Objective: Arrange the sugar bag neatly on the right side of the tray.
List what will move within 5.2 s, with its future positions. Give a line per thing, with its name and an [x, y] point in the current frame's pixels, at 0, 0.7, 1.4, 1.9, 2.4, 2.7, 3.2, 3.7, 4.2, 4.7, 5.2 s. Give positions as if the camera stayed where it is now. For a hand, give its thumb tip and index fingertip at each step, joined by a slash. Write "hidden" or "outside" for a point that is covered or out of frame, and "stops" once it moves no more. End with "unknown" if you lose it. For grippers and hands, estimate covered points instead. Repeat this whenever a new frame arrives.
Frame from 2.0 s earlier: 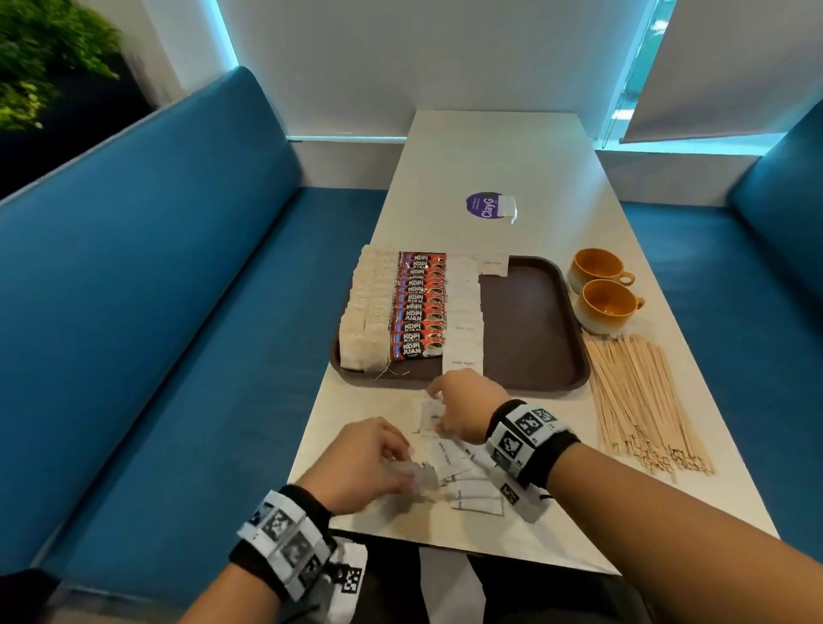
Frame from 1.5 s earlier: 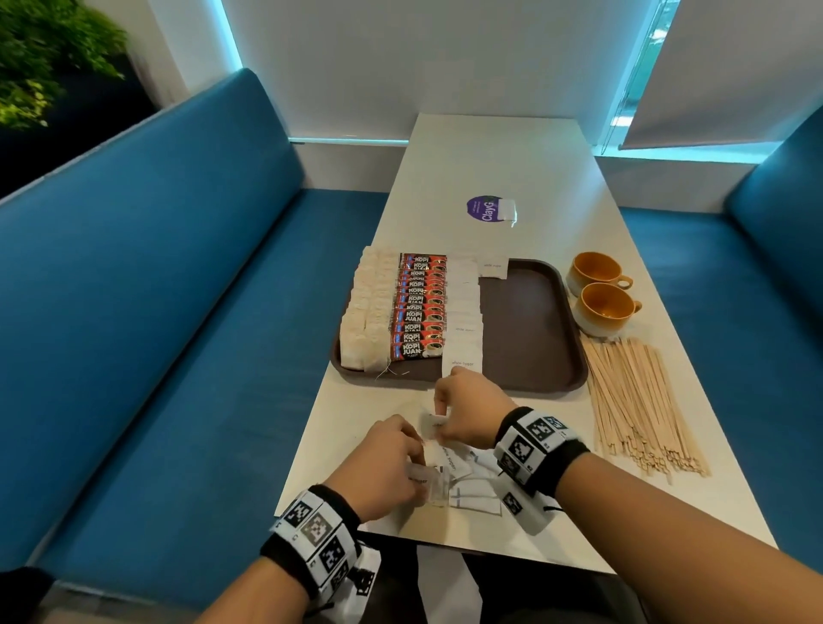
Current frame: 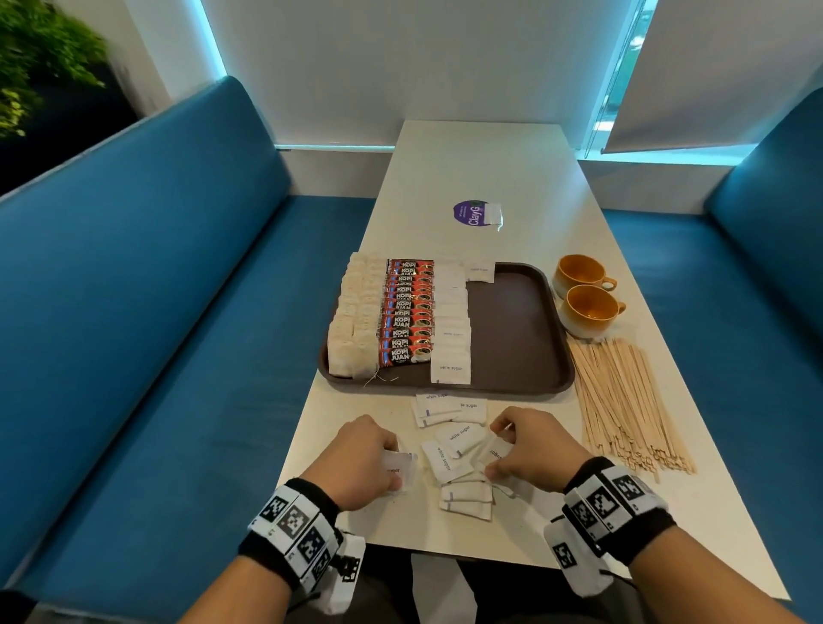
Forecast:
bunch of white sugar packets: [399, 468] [457, 455] [450, 464] [453, 469] [443, 467] [403, 457] [367, 447] [370, 457] [367, 461] [371, 459] [368, 454]
left hand: [398, 477]/[394, 462] [453, 463]/[453, 444] [447, 471]/[448, 445] [449, 489]/[450, 460] [445, 486]/[442, 456] [416, 474]/[400, 447] [380, 444]/[388, 442] [387, 456]/[393, 425] [365, 420]/[383, 414] [377, 430]/[388, 427] [365, 427]/[395, 426]
right hand: [485, 474]/[493, 430] [512, 458]/[528, 450] [501, 489]/[504, 446] [496, 485]/[496, 432] [501, 464]/[508, 440] [468, 486]/[466, 442] [456, 482]/[454, 431] [452, 482]/[450, 429] [457, 483]/[453, 445] [437, 435]/[453, 414] [363, 428]/[373, 407]

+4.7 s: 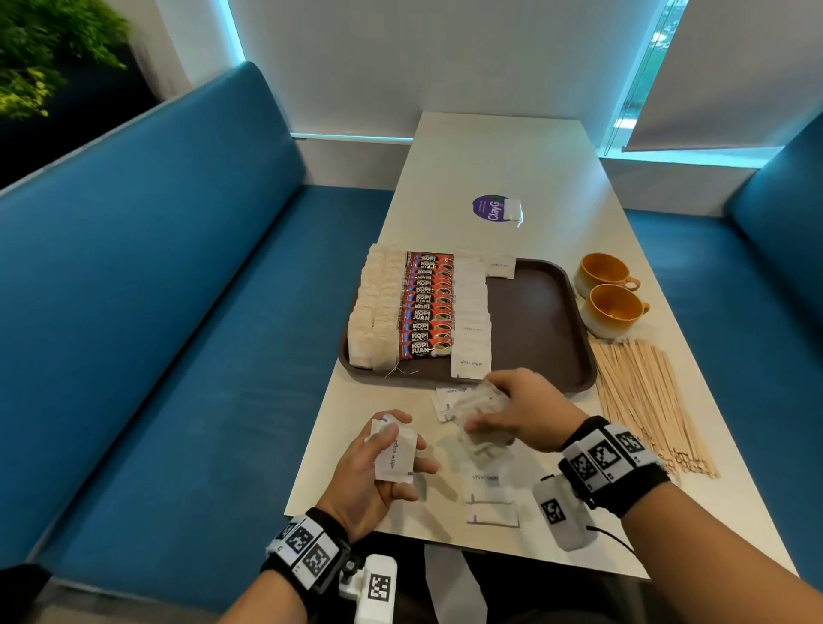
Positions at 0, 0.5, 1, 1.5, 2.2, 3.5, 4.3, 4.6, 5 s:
left hand: [402, 422]/[411, 419] [390, 418]/[417, 419] [405, 439]/[411, 415] [402, 442]/[404, 421] [366, 403]/[402, 402] [387, 418]/[400, 407] [361, 411]/[404, 408] [404, 435]/[404, 408] [405, 438]/[405, 408]
right hand: [461, 429]/[477, 409] [387, 419]/[397, 399] [458, 428]/[452, 409] [475, 490]/[467, 465] [391, 443]/[396, 439] [444, 458]/[445, 447] [392, 440]/[391, 437] [448, 428]/[420, 427] [481, 463]/[484, 426]

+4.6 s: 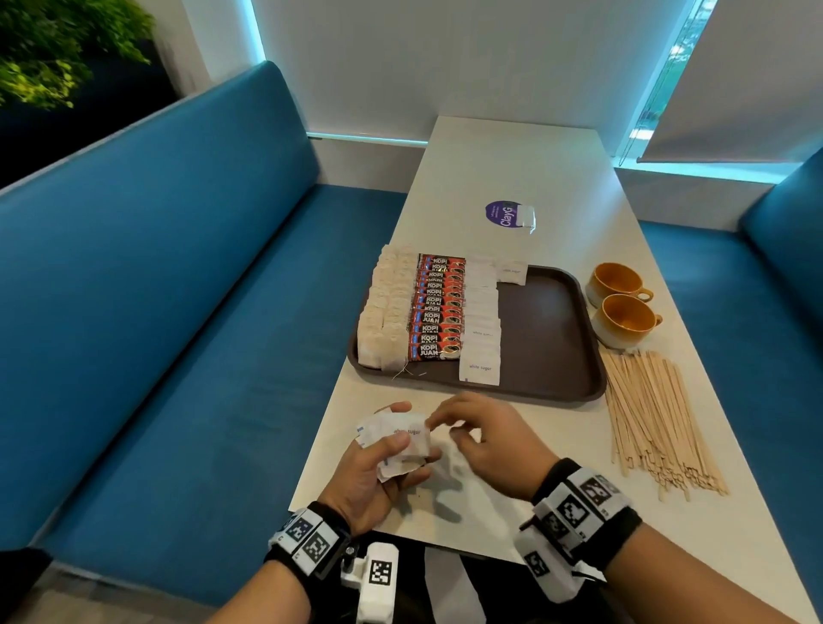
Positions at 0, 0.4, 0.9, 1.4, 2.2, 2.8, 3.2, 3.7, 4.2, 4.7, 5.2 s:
bunch of white sugar packets: [396, 441] [398, 443] [398, 443] [396, 443] [432, 414] [432, 407] [432, 401] [430, 403] [428, 404] [424, 401] [424, 408]
white sugar packet: hidden [493, 455] [475, 430] [429, 428] [543, 293] [515, 279] [511, 274] [511, 274] stops
white sugar packet: hidden hidden hidden hidden hidden hidden hidden hidden hidden [451, 398] [471, 388]
left hand: [411, 436]/[412, 409] [412, 439]/[413, 409] [418, 441]/[414, 408] [419, 445]/[410, 413] [454, 410]/[451, 402] [453, 405]/[450, 391] [454, 405]/[452, 388] [454, 409]/[452, 392] [454, 412]/[449, 392] [459, 410]/[446, 389] [445, 406]/[443, 390]
right hand: [456, 431]/[428, 429] [488, 468]/[491, 431] [475, 447]/[478, 420] [430, 439]/[452, 417] [554, 292]/[558, 281] [516, 276]/[522, 271] [514, 275]/[522, 265] [514, 273]/[522, 262] [488, 282]/[487, 281] [455, 414]/[459, 391] [483, 394]/[476, 388]

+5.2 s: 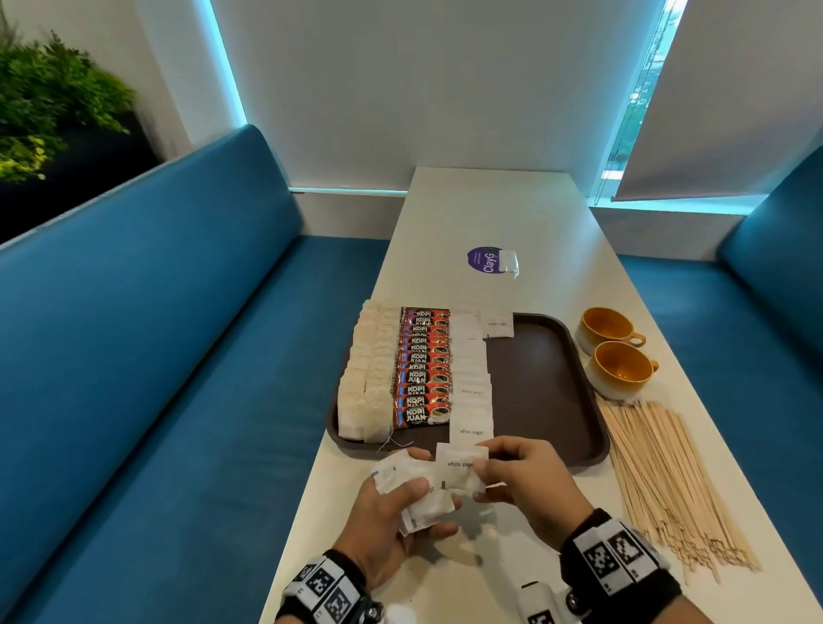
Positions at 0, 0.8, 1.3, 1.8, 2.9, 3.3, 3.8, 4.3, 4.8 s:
white sugar packet: [462, 466] [447, 490] [469, 444] [502, 333] stops
white sugar packet: hidden hidden hidden hidden hidden [437, 470] [457, 467] [450, 483] [450, 484]
left hand: [434, 488]/[432, 464] [435, 476]/[430, 462] [436, 483]/[428, 458] [433, 489]/[428, 455] [434, 501]/[434, 460] [447, 503]/[440, 461] [427, 486]/[430, 443] [443, 508]/[431, 466] [441, 508]/[430, 464]
right hand: [476, 469]/[468, 463] [461, 519]/[450, 473] [486, 457]/[480, 439] [515, 337]/[515, 329] [484, 344]/[484, 339] [455, 489]/[462, 470] [483, 473]/[472, 455] [467, 506]/[460, 476] [470, 503]/[465, 470]

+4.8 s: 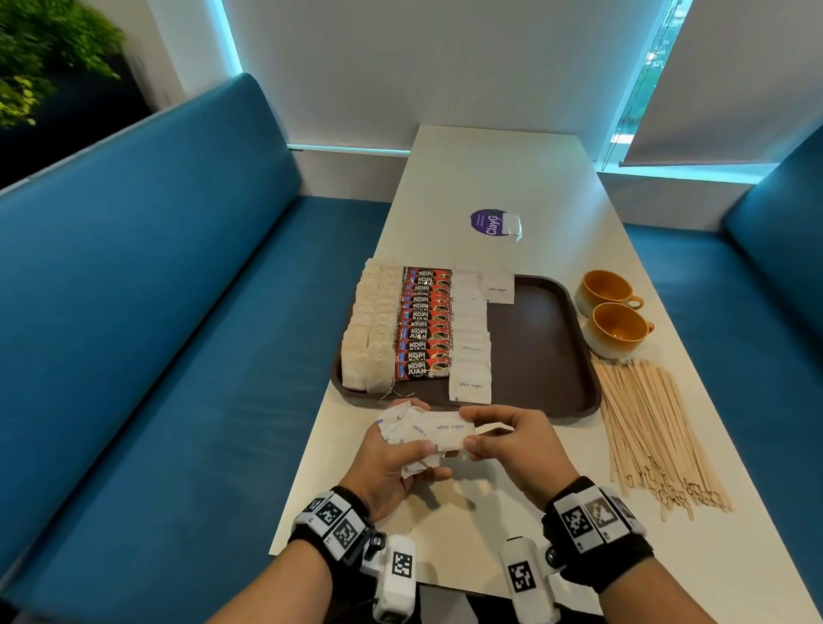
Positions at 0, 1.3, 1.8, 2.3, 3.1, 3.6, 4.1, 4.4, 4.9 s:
white sugar packet: [449, 430] [500, 298] stops
left hand: [440, 449]/[431, 411] [437, 434]/[433, 408] [437, 434]/[431, 408] [441, 440]/[429, 409] [445, 449]/[442, 414] [440, 436]/[428, 407] [445, 437]/[439, 417] [439, 420]/[434, 410] [424, 416]/[432, 416]
right hand: [468, 446]/[463, 417] [507, 306]/[507, 296] [505, 304]/[506, 294] [475, 360]/[474, 352] [470, 435]/[463, 428] [462, 447]/[471, 438] [469, 444]/[465, 410] [471, 452]/[467, 413] [464, 453]/[461, 423]

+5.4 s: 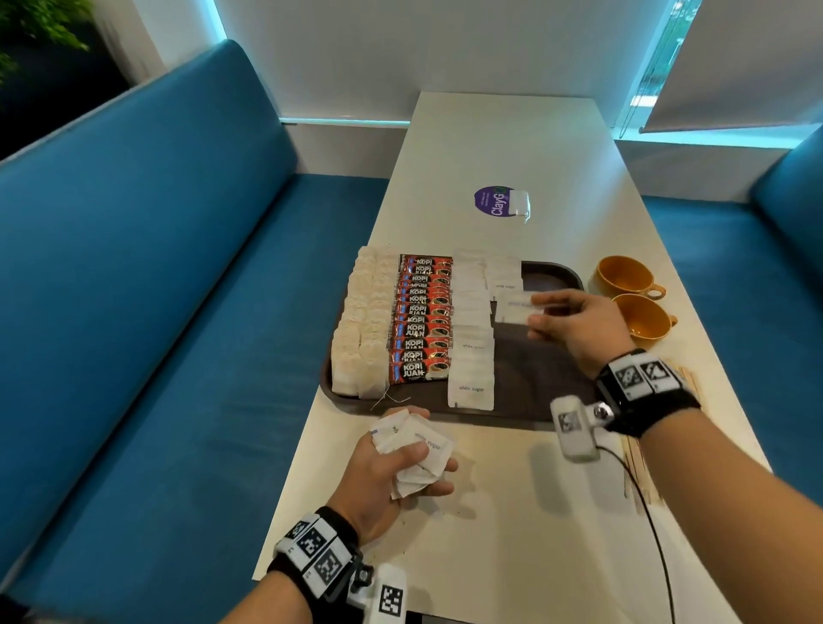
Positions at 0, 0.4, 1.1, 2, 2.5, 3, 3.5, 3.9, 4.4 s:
white sugar packet: hidden hidden hidden [456, 454] [446, 460] [454, 448] [516, 307] [508, 305] [508, 305]
left hand: [430, 449]/[433, 420] [431, 453]/[431, 421] [427, 460]/[430, 420] [445, 464]/[435, 431] [432, 448]/[432, 436] [410, 419]/[432, 423] [435, 463]/[432, 420] stops
right hand: [532, 322]/[533, 303] [517, 306]/[517, 293] [521, 289]/[526, 278] [469, 449]/[466, 444] [465, 481]/[458, 443] [473, 469]/[467, 441] [530, 321]/[532, 300] [517, 313]/[515, 298] [526, 300]/[527, 281]

